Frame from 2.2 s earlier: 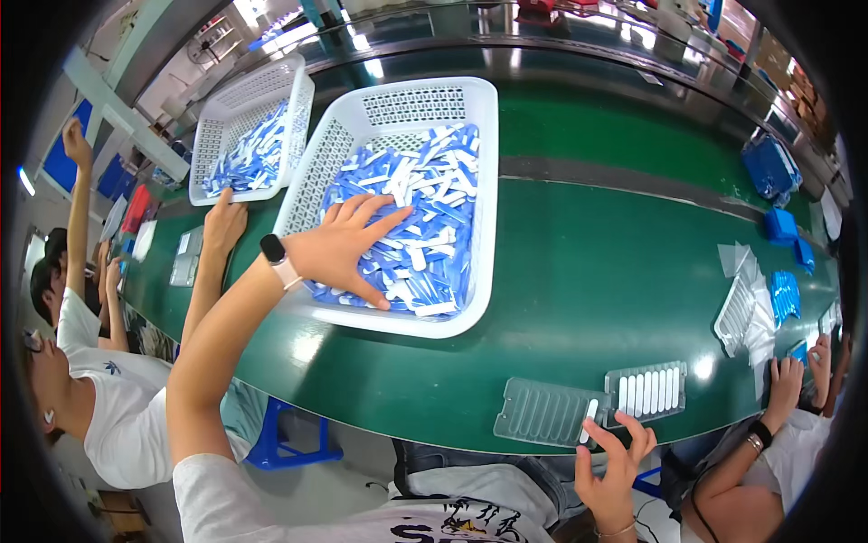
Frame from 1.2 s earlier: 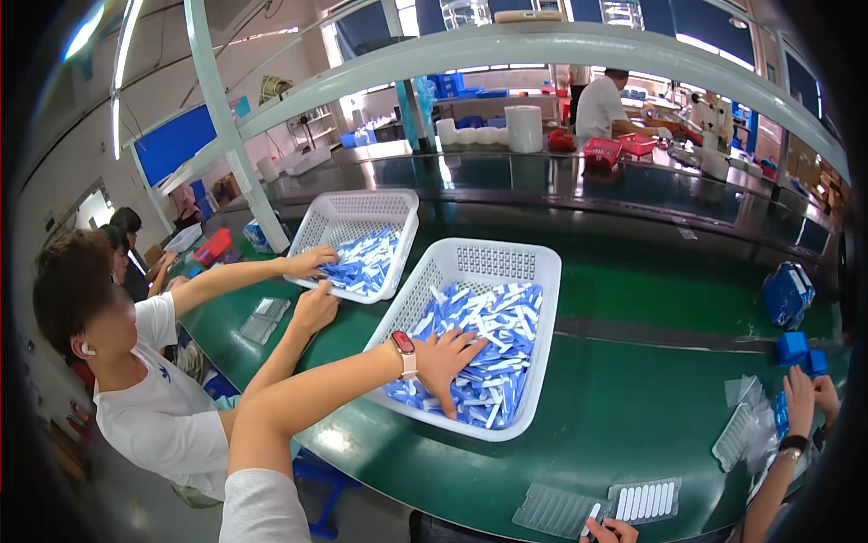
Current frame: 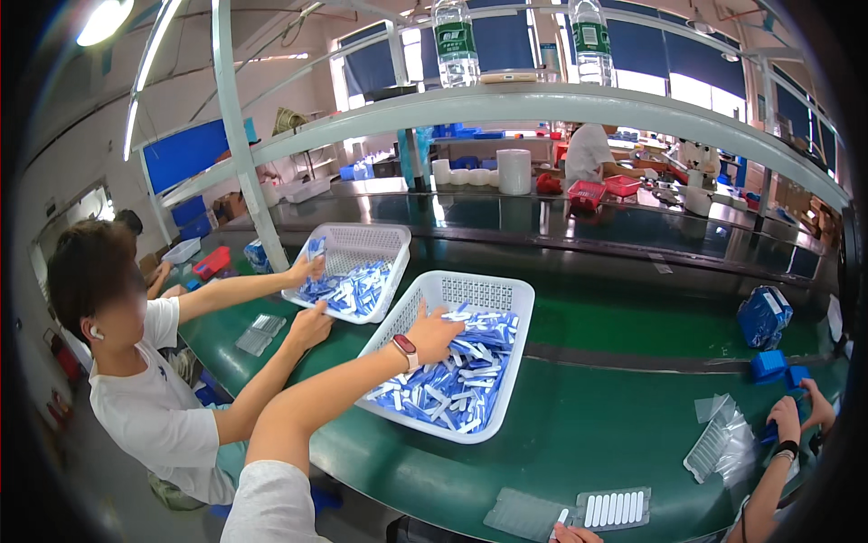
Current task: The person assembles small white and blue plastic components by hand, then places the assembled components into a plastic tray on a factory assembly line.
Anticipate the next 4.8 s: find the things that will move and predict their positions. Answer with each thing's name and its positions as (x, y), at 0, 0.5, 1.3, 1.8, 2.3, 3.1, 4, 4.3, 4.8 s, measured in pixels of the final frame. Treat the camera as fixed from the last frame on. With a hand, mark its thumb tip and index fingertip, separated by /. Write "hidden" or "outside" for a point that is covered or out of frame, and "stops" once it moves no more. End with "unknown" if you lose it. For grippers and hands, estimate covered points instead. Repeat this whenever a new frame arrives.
bunch of blue and white strips: hidden (470, 312) (449, 304) (444, 285) (435, 314) (481, 397) (509, 510) (507, 513) (509, 520)
blue and white strip: hidden hidden hidden hidden hidden hidden (534, 513) (561, 513) (555, 521)
left hand: (443, 351)/(459, 333) (472, 340)/(470, 325) (466, 297)/(459, 312) (456, 285)/(456, 303) (457, 304)/(442, 316) (480, 371)/(486, 410) (519, 517)/(513, 534) (514, 511)/(520, 520) (516, 526)/(519, 531)
right hand: (557, 540)/(563, 535) (559, 538)/(564, 533) (563, 537)/(568, 528) (560, 538)/(566, 530) outside/(575, 538) outside/(585, 531) (552, 514)/(547, 499) (579, 511)/(583, 510) (567, 514)/(576, 505)

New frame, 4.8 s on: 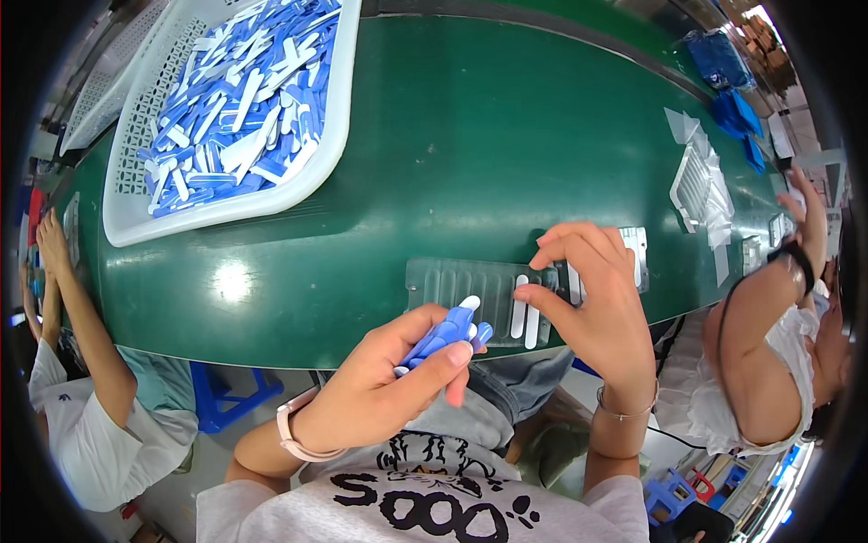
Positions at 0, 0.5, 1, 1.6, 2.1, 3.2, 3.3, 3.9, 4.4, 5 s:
bunch of blue and white strips: (446, 337) (448, 355) (435, 336) (468, 382) (505, 374) (462, 368) (464, 371) (401, 337) (412, 358) (365, 328)
blue and white strip: hidden (499, 361) (515, 329) (500, 306) stops
blue and white strip: hidden hidden hidden hidden hidden hidden (501, 361) (489, 298) (487, 288) (487, 288)
blue and white strip: hidden hidden hidden hidden hidden hidden hidden hidden (456, 366) (466, 297)
left hand: (464, 352)/(470, 350) (486, 374)/(481, 378) (457, 360)/(462, 355) (475, 392)/(492, 342) (473, 395)/(504, 319) (486, 382)/(491, 375) (493, 388)/(496, 377) (431, 353)/(432, 350) (442, 371)/(442, 358) (394, 337)/(410, 337)
right hand: (534, 289)/(544, 272) (519, 374)/(511, 353) (553, 304)/(555, 299) (520, 270)/(527, 266) (562, 280)/(556, 267) (528, 343)/(528, 331) (519, 354)/(525, 338) (510, 350)/(503, 333) (488, 382)/(506, 342) (481, 342)/(476, 330)

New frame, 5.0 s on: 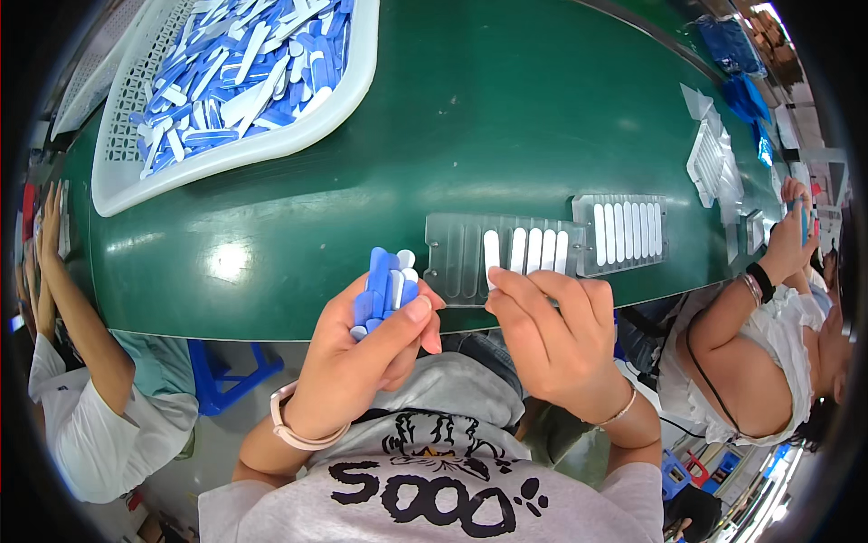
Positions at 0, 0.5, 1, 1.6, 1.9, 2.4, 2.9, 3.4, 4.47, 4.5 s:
bunch of blue and white strips: (385, 292) (427, 307) (421, 307) (422, 324) (415, 321) (443, 320) (427, 294) (433, 334) (430, 312) (426, 308)
blue and white strip: hidden hidden (522, 260) (488, 268) (469, 278) (468, 259) stops
blue and white strip: hidden hidden hidden hidden hidden (465, 322) (461, 320) hidden (483, 259) (483, 259)
blue and white strip: hidden hidden hidden hidden hidden hidden hidden hidden (523, 282) (547, 301)
left hand: (419, 301)/(434, 301) (439, 322)/(470, 322) (430, 309)/(465, 322) (428, 324)/(445, 310) (418, 313)/(438, 309) (444, 315)/(463, 309) (434, 292)/(449, 286) (434, 333)/(457, 322) stops
right hand: (507, 307)/(504, 294) (523, 290)/(519, 248) (553, 260)/(577, 266) (489, 241)/(503, 214) (478, 255)/(497, 223) (478, 318)/(485, 301) (494, 307)/(489, 303) (525, 319)/(540, 314) (538, 314)/(548, 306) (556, 319)/(570, 321)

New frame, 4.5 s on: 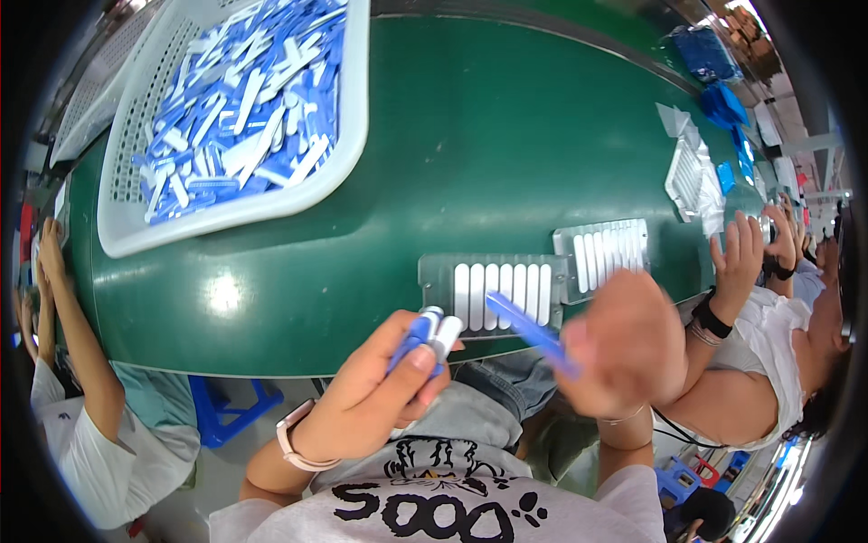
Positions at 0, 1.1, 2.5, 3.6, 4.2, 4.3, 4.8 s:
bunch of blue and white strips: (426, 341) (393, 375) hidden (449, 336) (453, 334) (458, 352) (447, 356)
clear slotted plastic tray: (684, 179) (684, 179) (658, 166) (477, 264) (485, 278) stops
blue and white strip: (532, 333) (457, 293) (578, 237) stops
blue and white strip: hidden hidden hidden hidden (548, 338) (547, 336) (573, 274)
left hand: (438, 359)/(461, 352) (392, 364)/(403, 343) (342, 268)/(385, 274) (456, 342)/(478, 334) (462, 338)/(480, 336) (471, 362)/(484, 358) (453, 363)/(468, 338)
right hand: (544, 344)/(555, 347) (451, 287)/(465, 259) (673, 172)/(655, 143) (522, 327)/(526, 276) (561, 364)/(558, 367) (557, 360)/(553, 366) (573, 283)/(580, 270)

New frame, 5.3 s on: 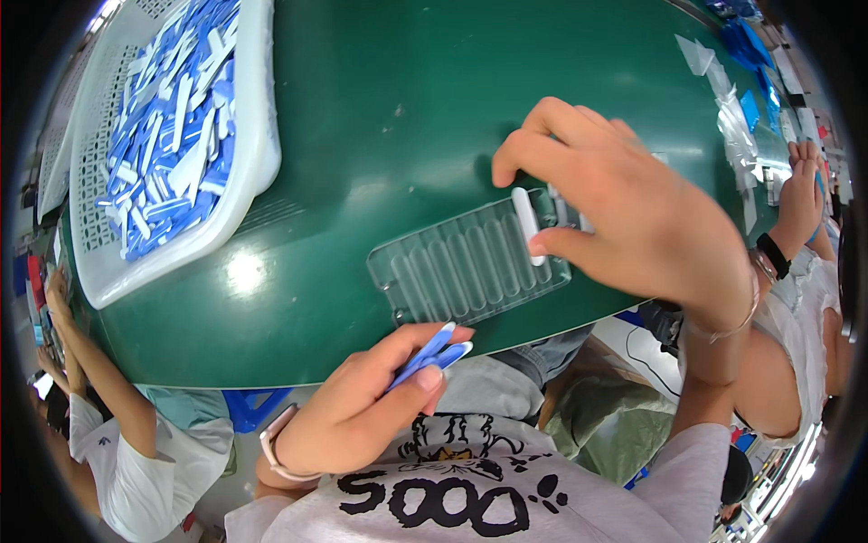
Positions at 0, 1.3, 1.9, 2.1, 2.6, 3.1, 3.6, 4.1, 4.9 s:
bunch of blue and white strips: (430, 357) (459, 331) (427, 339) (422, 336) (445, 348) (433, 337) (415, 338) (432, 360) (383, 363)
blue and white strip: (528, 225) (542, 276) (542, 276) (549, 276) (542, 279) stops
blue and white strip: hidden (512, 337) (529, 277) stops
blue and white strip: hidden hidden hidden hidden hidden (582, 288) (511, 264) (511, 278) (511, 278)
left hand: (433, 370)/(459, 339) (462, 342)/(489, 342) (429, 353)/(457, 343) (422, 350)/(450, 341) (445, 359)/(470, 352) (436, 346)/(459, 346) (412, 348)/(446, 336) (452, 371)/(468, 359) (404, 359)/(418, 346)
right hand: (554, 225)/(528, 180) (538, 341)/(537, 319) (539, 261)/(553, 232) (567, 295)/(580, 249) (540, 350)/(565, 316) (569, 303)/(589, 286) (487, 332)/(532, 306) (487, 366)/(495, 324) (520, 289)/(534, 276)

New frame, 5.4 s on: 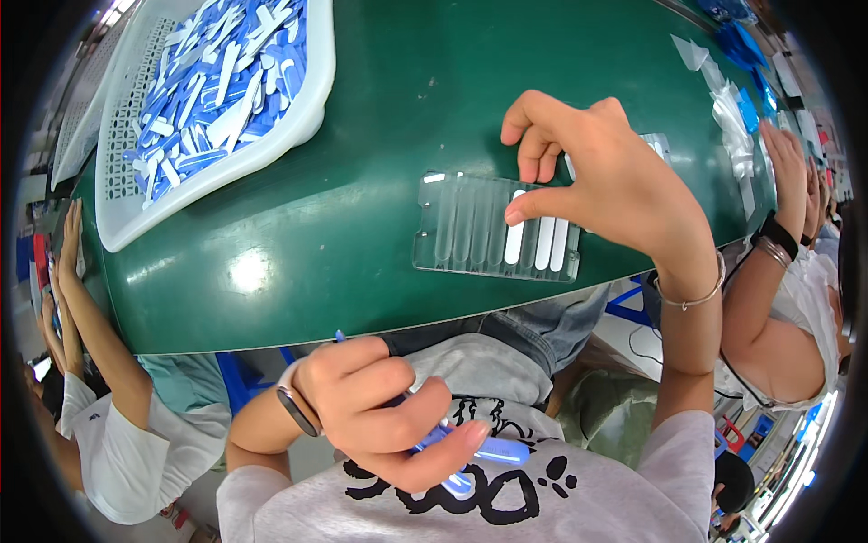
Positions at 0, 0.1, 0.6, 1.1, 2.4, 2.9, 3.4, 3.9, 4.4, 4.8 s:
bunch of blue and white strips: (454, 452) (454, 441) (462, 416) (470, 336) (434, 310) (411, 314) (417, 310) (477, 331) (406, 312) (395, 316)
blue and white strip: hidden hidden hidden (524, 354) (534, 230) (534, 230) (534, 230) (534, 230) (534, 230) hidden
blue and white strip: hidden hidden hidden hidden (570, 253) (503, 229) (501, 227) (501, 227) (501, 227) hidden
blue and white strip: hidden hidden hidden hidden hidden hidden hidden (500, 318) (477, 229) (483, 211)
left hand: (451, 406)/(482, 427) (440, 400)/(473, 424) (461, 402)/(476, 382) (487, 333)/(505, 348) (451, 315)/(470, 329) (423, 314)/(452, 328) (433, 306)/(460, 321) (496, 333)/(516, 352) (402, 293)/(442, 316) (390, 295)/(422, 317)
right hand: (519, 219)/(531, 157) (523, 218)/(535, 157) (552, 217)/(561, 173) (540, 371)/(536, 351) (572, 300)/(584, 284) (501, 294)/(517, 262) (482, 332)/(520, 257) (510, 307)/(514, 300) (487, 274)/(497, 237) (475, 295)/(493, 238)

